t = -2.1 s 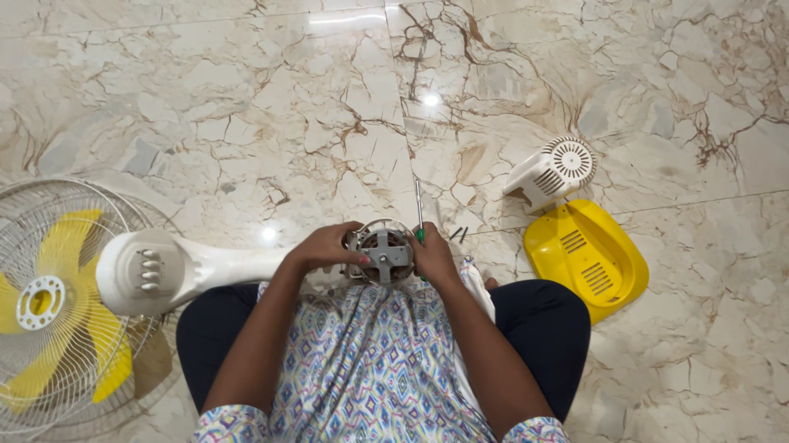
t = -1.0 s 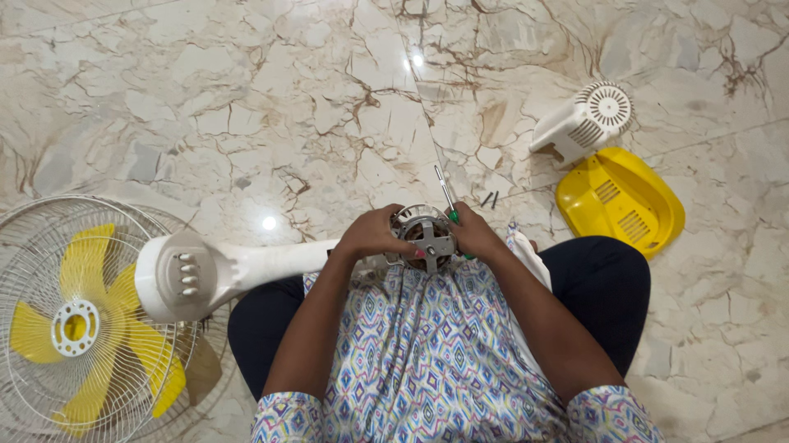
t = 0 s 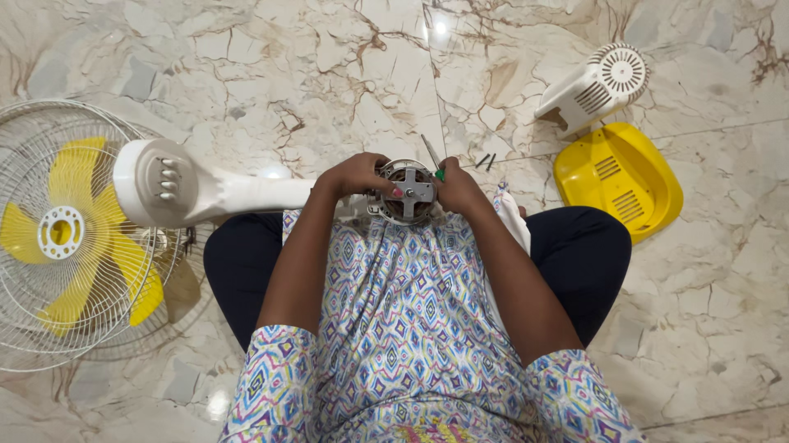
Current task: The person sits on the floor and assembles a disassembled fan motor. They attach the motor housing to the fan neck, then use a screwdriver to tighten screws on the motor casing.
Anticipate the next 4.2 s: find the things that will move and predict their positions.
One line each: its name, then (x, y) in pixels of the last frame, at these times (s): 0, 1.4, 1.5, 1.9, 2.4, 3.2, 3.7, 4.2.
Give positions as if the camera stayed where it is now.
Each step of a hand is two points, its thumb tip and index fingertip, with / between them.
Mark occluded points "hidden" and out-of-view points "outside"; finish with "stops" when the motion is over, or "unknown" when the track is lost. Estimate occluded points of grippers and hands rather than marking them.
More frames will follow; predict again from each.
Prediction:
green-handled screwdriver: (439, 170) (465, 165) (464, 165) (461, 167) (459, 169) (456, 168) (446, 163) (450, 174)
right hand: (432, 180)/(444, 169) (470, 169)/(492, 142) (467, 169)/(491, 142) (464, 172)/(486, 147) (461, 175)/(484, 151) (475, 163)/(466, 146) (437, 143)/(451, 128) (451, 186)/(451, 158)

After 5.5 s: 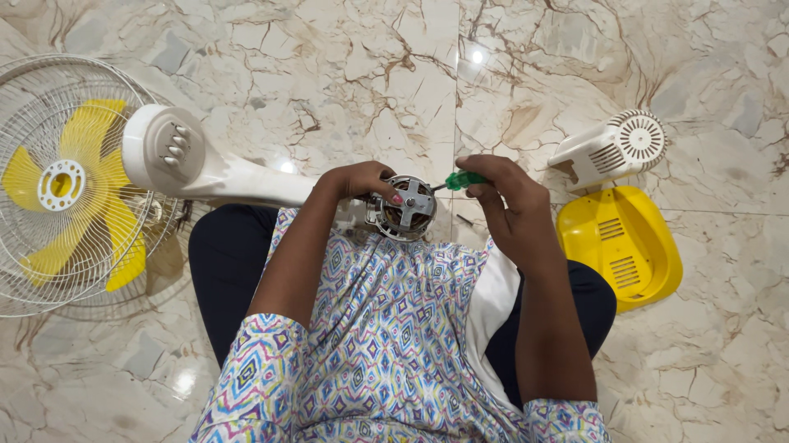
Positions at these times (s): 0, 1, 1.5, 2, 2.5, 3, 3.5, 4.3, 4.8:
right hand: (472, 185)/(466, 163) (451, 181)/(478, 174) (467, 193)/(460, 171) (469, 192)/(465, 166) (443, 193)/(478, 177) (463, 197)/(455, 169) (441, 193)/(465, 177) (444, 199)/(459, 171) (472, 186)/(466, 158)

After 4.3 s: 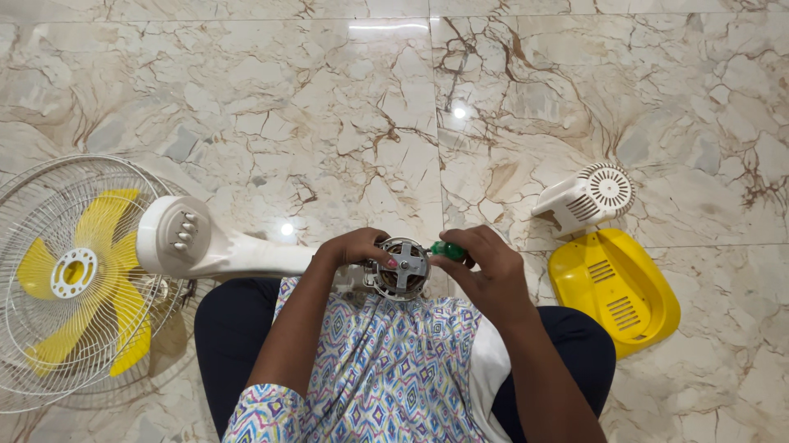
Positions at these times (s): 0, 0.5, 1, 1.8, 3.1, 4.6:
right hand: (434, 259)/(444, 234) (458, 245)/(449, 222) (420, 258)/(443, 235) (422, 266)/(436, 247) (438, 268)/(438, 243) (444, 260)/(449, 236)

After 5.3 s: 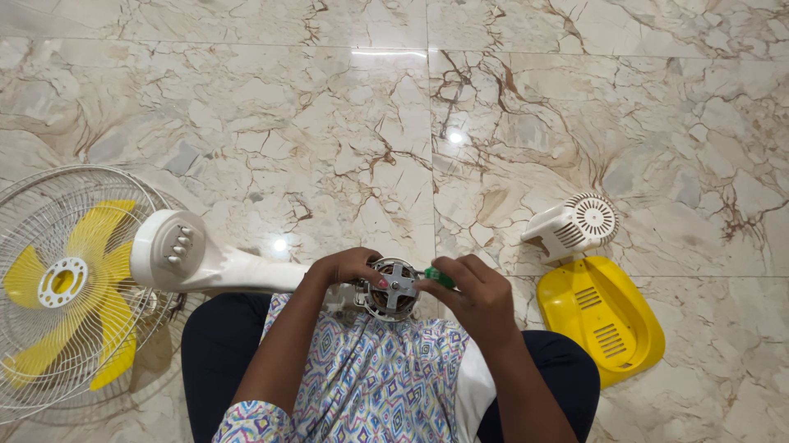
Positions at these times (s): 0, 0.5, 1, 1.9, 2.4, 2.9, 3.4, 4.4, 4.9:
right hand: (419, 285)/(438, 263) (449, 283)/(442, 260) (437, 278)/(435, 252) (436, 295)/(413, 266) (413, 276)/(425, 254) (431, 284)/(424, 261) (435, 281)/(412, 260) (430, 279)/(420, 261) (420, 263)/(425, 251)

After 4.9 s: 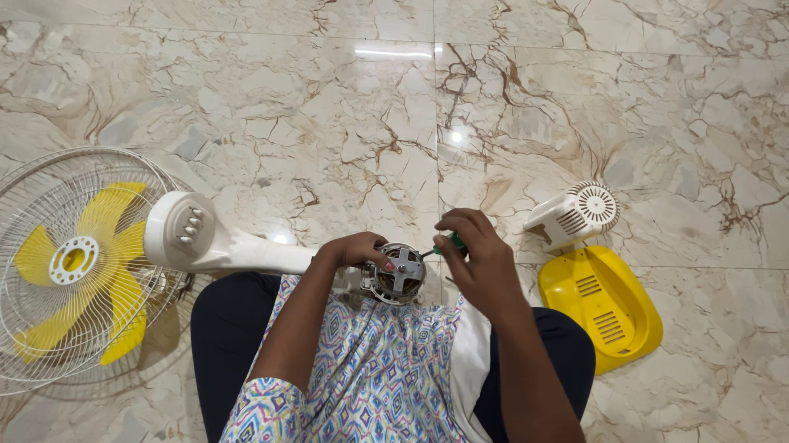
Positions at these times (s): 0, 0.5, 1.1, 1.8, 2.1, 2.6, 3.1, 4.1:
green-handled screwdriver: (444, 246) (448, 242) (439, 254) (441, 252) (447, 246) (437, 251) (439, 248) (445, 264)
right hand: (439, 240)/(443, 229) (438, 241)/(462, 231) (459, 258)/(440, 240) (465, 270)/(437, 253) (448, 246)/(462, 229) (439, 257)/(433, 248) (446, 252)/(437, 233) (420, 269)/(430, 264)

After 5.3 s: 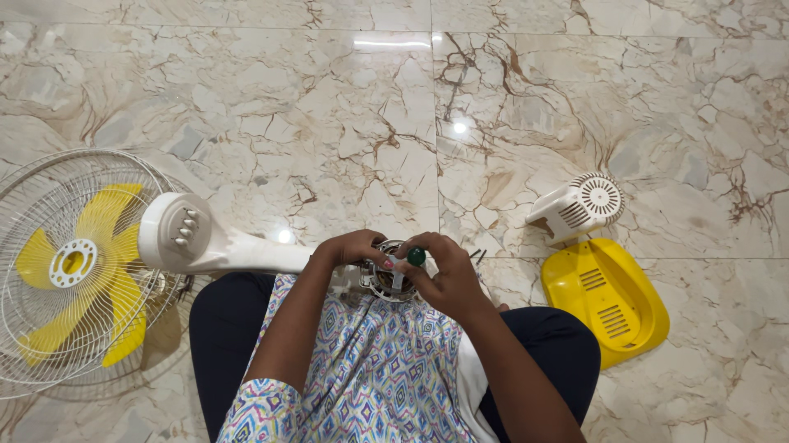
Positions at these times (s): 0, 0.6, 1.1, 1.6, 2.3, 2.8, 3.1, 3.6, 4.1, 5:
green-handled screwdriver: (417, 257) (432, 243) (432, 258) (434, 256) (449, 258) (439, 248) (441, 253) (438, 245) stops
right hand: (401, 265)/(410, 247) (434, 248)/(425, 219) (408, 263)/(429, 248) (434, 268)/(427, 254) (449, 269)/(433, 258) (426, 258)/(437, 234) (457, 262)/(442, 245) (433, 254)/(439, 231) (430, 247)/(451, 234) (429, 248)/(446, 227)

